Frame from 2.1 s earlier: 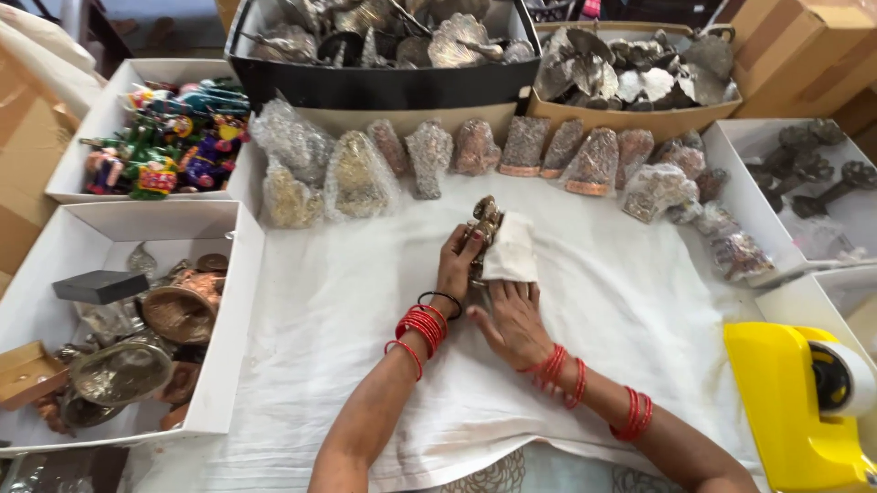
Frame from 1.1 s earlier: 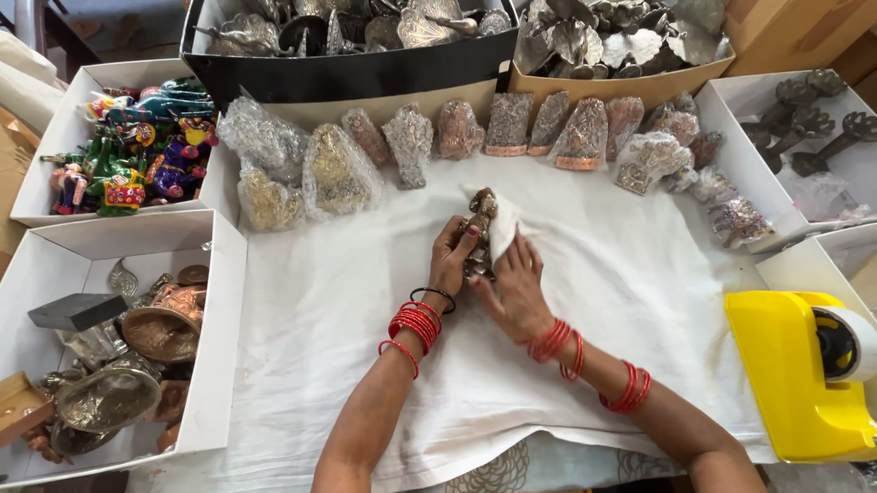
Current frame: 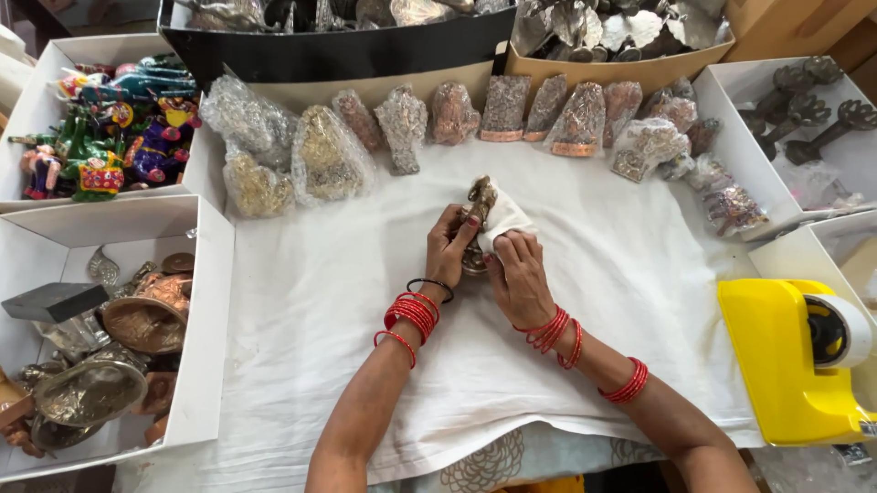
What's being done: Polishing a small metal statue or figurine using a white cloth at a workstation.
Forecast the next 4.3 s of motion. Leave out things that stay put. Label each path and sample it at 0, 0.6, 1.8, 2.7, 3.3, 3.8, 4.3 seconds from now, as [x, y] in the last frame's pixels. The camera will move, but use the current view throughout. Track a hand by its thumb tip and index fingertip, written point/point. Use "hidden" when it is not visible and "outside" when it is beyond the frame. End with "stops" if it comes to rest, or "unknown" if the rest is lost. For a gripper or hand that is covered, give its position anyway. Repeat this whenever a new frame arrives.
small metal deity statue: [477, 225] [475, 225] [473, 220] [461, 220] [463, 215] [464, 216] [457, 221]
small white polishing cloth: [506, 219] [508, 223] [492, 225] [490, 229] [489, 239] [492, 239] [504, 234]
left hand: [476, 219]/[478, 218] [472, 217]/[474, 215] [472, 217]/[475, 215] [456, 210]/[462, 213] [456, 209]/[462, 215] [455, 210]/[460, 213] [435, 206]/[447, 197]
right hand: [489, 256]/[492, 247] [497, 247]/[497, 237] [483, 262]/[482, 254] [505, 263]/[497, 251] [477, 274]/[475, 265] [481, 269]/[479, 266] [511, 250]/[511, 222]

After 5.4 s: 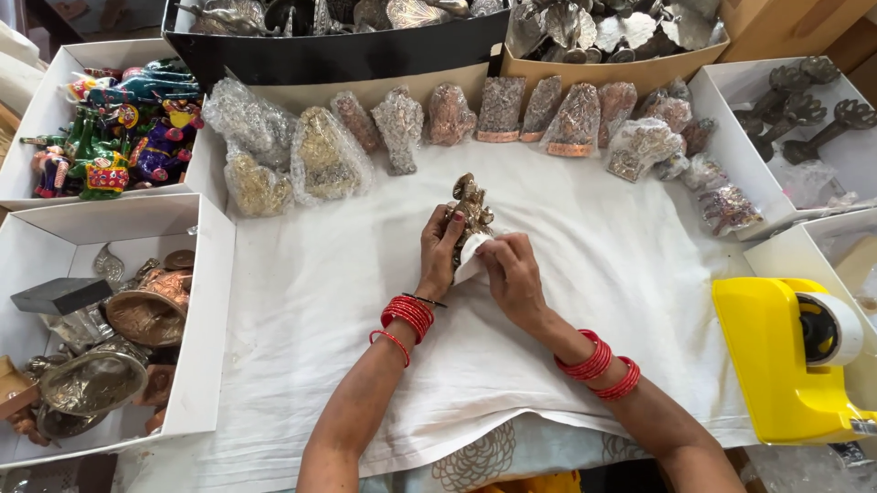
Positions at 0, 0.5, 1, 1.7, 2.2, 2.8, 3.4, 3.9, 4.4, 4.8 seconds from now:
small white polishing cloth: [473, 255] [482, 251] [486, 247] [504, 248] [501, 249] [484, 248] [479, 254] [474, 257] [485, 245] [484, 246]
right hand: [483, 253]/[483, 249] [493, 245]/[489, 234] [489, 250]/[484, 233] [507, 240]/[503, 230] [508, 240]/[499, 233] [492, 253]/[481, 238] [482, 259]/[478, 250] [477, 264]/[465, 260] [487, 253]/[483, 246] [485, 256]/[481, 248]

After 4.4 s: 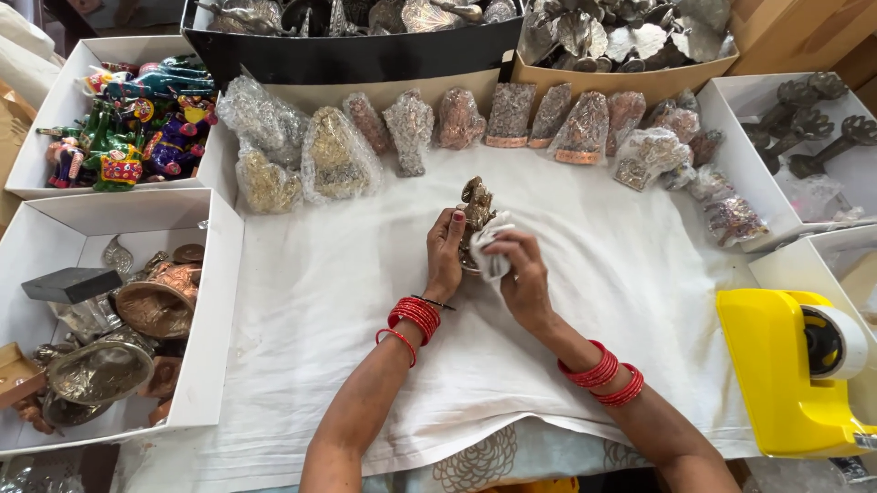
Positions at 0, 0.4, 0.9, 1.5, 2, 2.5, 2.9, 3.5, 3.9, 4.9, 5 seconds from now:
small metal deity statue: [474, 223] [473, 223] [474, 229] [469, 218] [467, 225] [473, 235] [482, 215] [473, 202] [480, 210] [488, 208] [492, 212]
small white polishing cloth: [491, 248] [490, 249] [499, 248] [481, 255] [492, 248] [502, 249] [500, 245] [491, 229] [499, 237] [501, 234] [492, 246]
left hand: [458, 213]/[472, 222] [458, 214]/[469, 225] [457, 215]/[470, 224] [450, 211]/[465, 221] [449, 210]/[466, 217] [457, 216]/[470, 219] [465, 211]/[482, 210] [473, 208]/[487, 205] [471, 215]/[482, 215] [477, 216]/[486, 217] [483, 217]/[490, 216]
right hand: [492, 256]/[488, 248] [490, 259]/[487, 250] [500, 256]/[499, 243] [484, 274]/[482, 269] [495, 268]/[488, 263] [499, 258]/[502, 234] [505, 269]/[506, 258] [514, 259]/[508, 243] [515, 255]/[517, 239] [518, 253]/[520, 239] [511, 264]/[506, 248]

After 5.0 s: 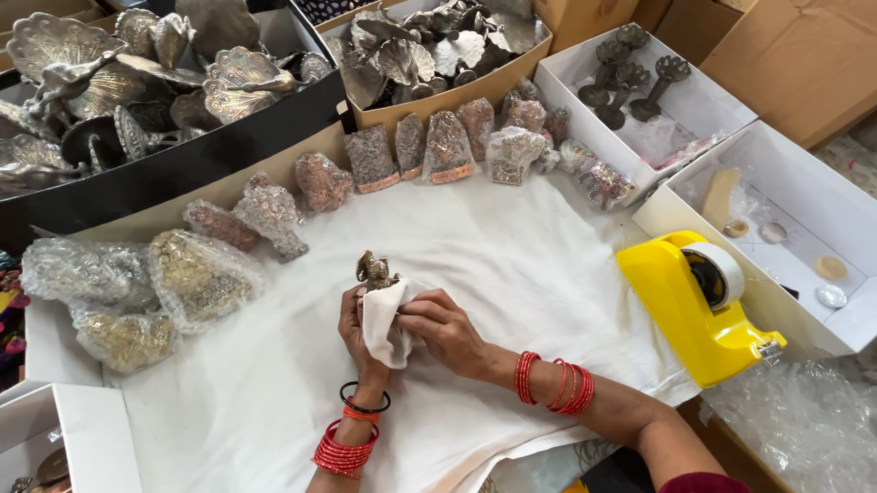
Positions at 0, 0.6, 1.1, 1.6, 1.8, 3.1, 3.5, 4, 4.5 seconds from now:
small metal deity statue: [374, 285] [379, 285] [364, 293] [359, 307] [358, 301] [375, 309] [384, 311] [377, 313] [371, 309]
small white polishing cloth: [386, 322] [394, 314] [379, 322] [421, 291] [427, 297] [379, 315] [405, 294] [398, 309] [392, 300]
left hand: [365, 297]/[375, 288] [368, 298]/[374, 286] [348, 306]/[361, 295] [312, 311]/[356, 282] [318, 305]/[359, 285] [341, 298]/[361, 294] [350, 299]/[366, 290] [341, 304]/[334, 299] [369, 308]/[350, 294]
right hand: [413, 329]/[400, 319] [413, 328]/[395, 312] [403, 343]/[383, 332] [425, 298]/[417, 283] [447, 275]/[427, 265] [409, 329]/[391, 329] [416, 316]/[405, 308] [410, 332]/[397, 328] [408, 329]/[392, 321]

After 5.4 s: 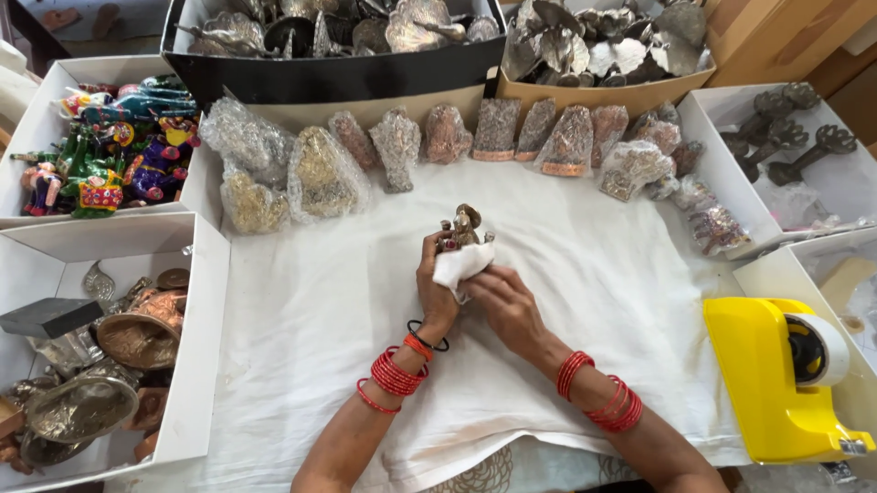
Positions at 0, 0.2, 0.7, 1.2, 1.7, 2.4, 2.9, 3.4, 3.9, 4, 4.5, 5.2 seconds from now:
small metal deity statue: [463, 244] [466, 251] [462, 253] [455, 249] [481, 269] [485, 277] [485, 276] [465, 253] [471, 264] stops
small white polishing cloth: [463, 267] [473, 261] [493, 271] [497, 256] [509, 240] [493, 253] [509, 250] [513, 279] [498, 264] [496, 267] [495, 273] [499, 280]
left hand: [457, 251]/[451, 235] [447, 247]/[451, 236] [443, 242]/[449, 236] [433, 238]/[441, 233] [470, 252]/[475, 246] [471, 272]/[471, 247] [481, 265]/[482, 250] [450, 242]/[458, 236] [460, 244]/[470, 241] stops
right hand: [475, 293]/[467, 284] [496, 271]/[485, 256] [498, 268]/[489, 262] [486, 295]/[476, 258] [522, 261]/[512, 251] [499, 283]/[494, 279] [513, 267]/[517, 262] [543, 271]/[538, 279] [503, 276]/[501, 263] [501, 273]/[498, 260] [501, 281]/[491, 269] [497, 284]/[492, 273]

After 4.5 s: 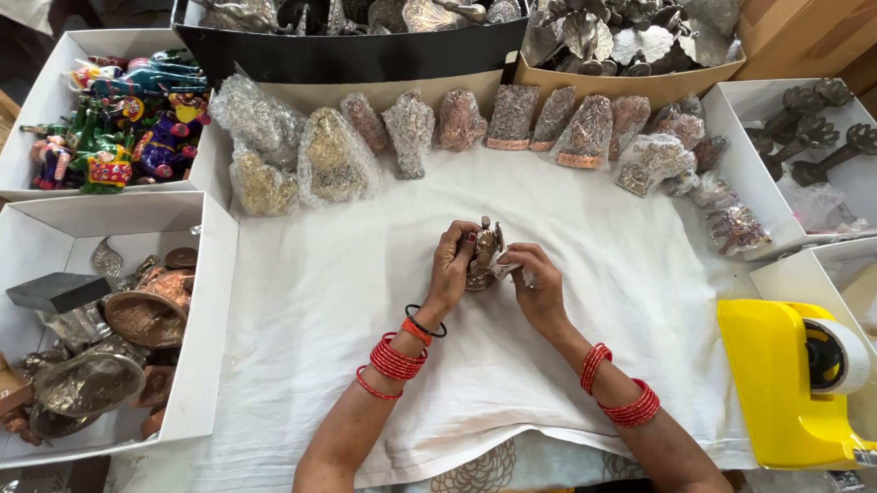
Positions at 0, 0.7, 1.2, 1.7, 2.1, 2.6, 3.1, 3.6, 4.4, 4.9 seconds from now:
small metal deity statue: [482, 256] [483, 255] [483, 257] [482, 258] [467, 246] [486, 248] [484, 242] [471, 235] stops
small white polishing cloth: [504, 262] [509, 269] [514, 273] [511, 275] [493, 269] [512, 261] [511, 261] [495, 232] [491, 240] [504, 256]
left hand: [471, 235]/[480, 234] [474, 235]/[481, 232] [473, 234]/[481, 233] [486, 244]/[480, 236] [478, 238]/[466, 227] [505, 249]/[481, 229] [496, 269]/[469, 231] [477, 243]/[469, 220] [471, 234]/[478, 223] [471, 233]/[478, 219]
right hand: [510, 270]/[501, 257] [506, 273]/[502, 261] [507, 272]/[506, 261] [501, 278]/[501, 271] [485, 293]/[483, 284] [503, 258]/[503, 240] [504, 262]/[502, 235] [489, 271]/[492, 263] [496, 267]/[488, 262] [505, 265]/[498, 260]

